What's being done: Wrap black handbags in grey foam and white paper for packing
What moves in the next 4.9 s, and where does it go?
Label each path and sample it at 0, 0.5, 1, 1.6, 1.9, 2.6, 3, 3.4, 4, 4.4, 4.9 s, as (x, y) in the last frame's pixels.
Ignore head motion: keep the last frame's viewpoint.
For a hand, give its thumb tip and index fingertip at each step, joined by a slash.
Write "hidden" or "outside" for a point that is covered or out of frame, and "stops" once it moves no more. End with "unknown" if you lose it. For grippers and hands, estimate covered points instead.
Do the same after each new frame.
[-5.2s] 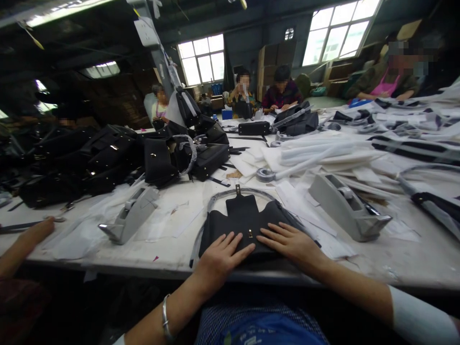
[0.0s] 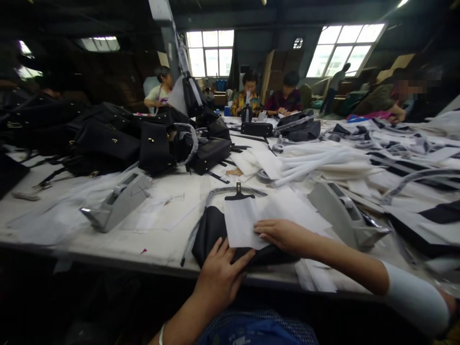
black handbag with wrapped handle: (241, 235) (243, 238) (242, 232) (242, 233) (244, 234) (245, 232) (245, 232) (245, 232) (245, 232) (245, 232) (244, 222)
thin translucent wrapping sheet: (255, 220) (283, 214) (239, 229) (240, 232) (244, 234) (247, 231) (246, 231) (246, 233) (247, 233) (247, 234) (245, 222)
left hand: (242, 270)/(256, 251) (243, 270)/(255, 250) (241, 272)/(253, 250) (243, 272)/(254, 254) (241, 278)/(250, 262) (240, 244)/(242, 227) (240, 244)/(244, 232) (240, 245)/(245, 233) (242, 248)/(244, 234) (239, 253)/(242, 229) (236, 215)/(233, 208)
right hand: (261, 238)/(251, 235) (268, 229)/(258, 230) (247, 250)/(234, 243) (255, 261)/(236, 246) (257, 263)/(236, 252) (257, 240)/(248, 234) (259, 240)/(248, 238) (259, 241)/(248, 237) (255, 240)/(247, 237) (256, 244)/(244, 228) (253, 215)/(249, 210)

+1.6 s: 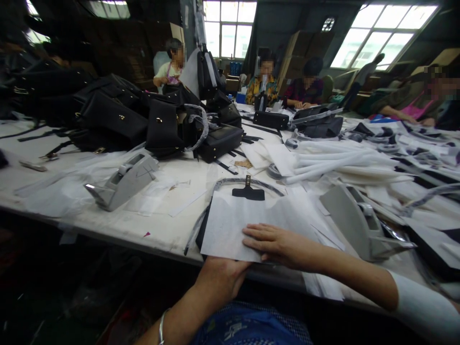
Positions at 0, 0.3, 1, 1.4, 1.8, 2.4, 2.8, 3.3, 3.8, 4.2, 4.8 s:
black handbag with wrapped handle: (248, 228) (251, 229) (252, 228) (252, 228) (252, 228) (252, 228) (252, 228) (251, 217) (252, 222) stops
thin translucent wrapping sheet: (248, 228) (252, 231) (256, 229) (254, 228) (254, 230) (254, 229) (255, 229) (253, 215) (254, 221) stops
left hand: (246, 269)/(260, 253) (245, 274)/(255, 260) (246, 241)/(250, 223) (247, 241)/(252, 228) (247, 241)/(252, 229) (248, 245)/(250, 231) (244, 249)/(249, 224) (243, 209)/(240, 202) (243, 217)/(236, 210) (246, 215)/(241, 210) (244, 213)/(236, 212)
right hand: (261, 260)/(242, 242) (263, 263)/(243, 248) (265, 239)/(256, 231) (268, 239)/(255, 236) (267, 239)/(255, 234) (262, 238)/(253, 233) (263, 242)/(251, 224) (261, 212)/(257, 206) (263, 216)/(262, 212) (268, 211)/(268, 214) (269, 214)/(266, 206)

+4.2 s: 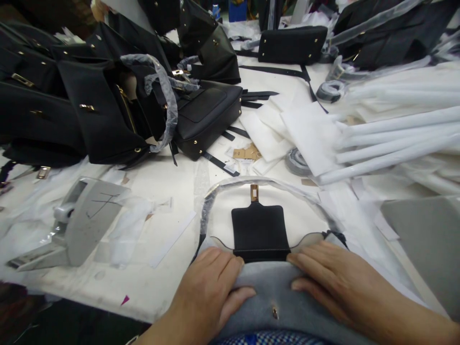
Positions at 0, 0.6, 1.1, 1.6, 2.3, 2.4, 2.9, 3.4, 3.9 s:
black handbag with wrapped handle: (269, 292) (268, 287) (269, 289) (268, 288) (270, 296) (270, 296) (271, 290) (271, 309) (268, 298)
thin translucent wrapping sheet: (272, 302) (271, 294) (271, 297) (269, 292) (270, 296) (270, 295) (273, 290) (275, 300) (273, 295)
left hand: (254, 288)/(245, 270) (252, 267)/(240, 257) (251, 272)/(241, 257) (252, 269)/(255, 252) outside/(271, 284) outside/(268, 280) outside/(266, 274) outside/(267, 280) outside/(263, 296)
right hand: (292, 276)/(291, 272) (294, 271)/(287, 247) (289, 275)/(290, 256) (276, 268)/(291, 257) (290, 311)/(271, 269) (292, 318)/(272, 274) (276, 245)/(269, 222) (277, 303)/(262, 290) (286, 328)/(266, 317)

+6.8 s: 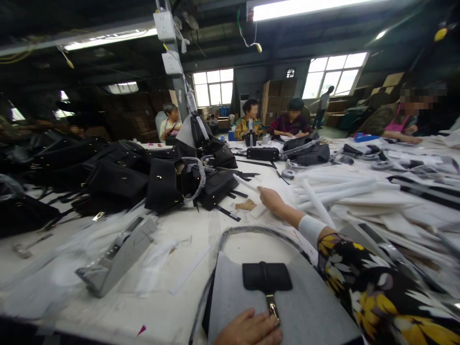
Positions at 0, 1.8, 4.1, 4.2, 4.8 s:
white rectangular foam pad: (248, 185) (272, 311) (271, 306) (273, 309) (274, 310)
brown paper scrap: (246, 205) (246, 205) (239, 199) (230, 193) (184, 249)
left hand: outside/(279, 336) outside (245, 204)/(242, 200) (235, 199)/(232, 196) (190, 240)/(187, 225)
right hand: (255, 197)/(256, 191) outside/(272, 322) (288, 334)/(274, 312) (289, 332)/(275, 314) (294, 342)/(274, 314)

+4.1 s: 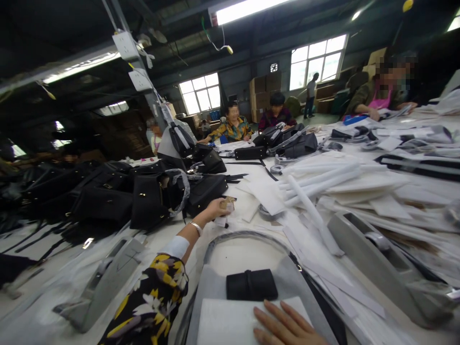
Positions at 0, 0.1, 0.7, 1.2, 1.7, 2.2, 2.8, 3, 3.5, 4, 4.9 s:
thin translucent wrapping sheet: (255, 302) (255, 302) (255, 302) (255, 302) (255, 302) (255, 302) (255, 306) (255, 311) (255, 312) (257, 319) (254, 310)
brown paper scrap: (226, 204) (215, 199) (169, 267) stops
white foam tube: (313, 213) (313, 213) (313, 213) (313, 213) (313, 213) (302, 201) outside outside hidden hidden hidden
left hand: (231, 208)/(229, 205) (219, 205)/(218, 202) (171, 258)/(170, 241) outside/(261, 343) outside/(263, 338) outside/(263, 340) outside/(259, 332) outside/(260, 328) outside/(266, 334) outside/(272, 335) outside/(275, 336)
right hand: outside/(256, 327) outside/(256, 329) outside/(254, 330) outside/(254, 334) outside/(260, 342) (305, 214)/(309, 200) outside outside outside outside/(279, 343) outside

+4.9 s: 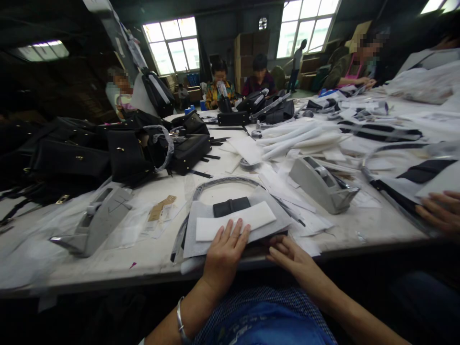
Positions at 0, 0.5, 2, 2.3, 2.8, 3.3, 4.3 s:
black handbag with wrapped handle: (234, 222) (234, 223) (222, 209) (221, 208) (220, 212) (228, 218) (230, 220)
thin translucent wrapping sheet: (234, 226) (234, 227) (209, 208) (208, 208) (210, 210) (222, 219) (225, 224)
white rectangular foam pad: (235, 221) (234, 222) (204, 208) (203, 207) (207, 208) (228, 218) (230, 221)
white paper strip: hidden hidden hidden (256, 271) (269, 277) hidden hidden
left hand: (237, 242)/(249, 227) (236, 242)/(248, 226) (213, 225)/(215, 206) (212, 225)/(212, 205) (214, 227)/(221, 208) (233, 235)/(244, 225) (234, 241)/(245, 230)

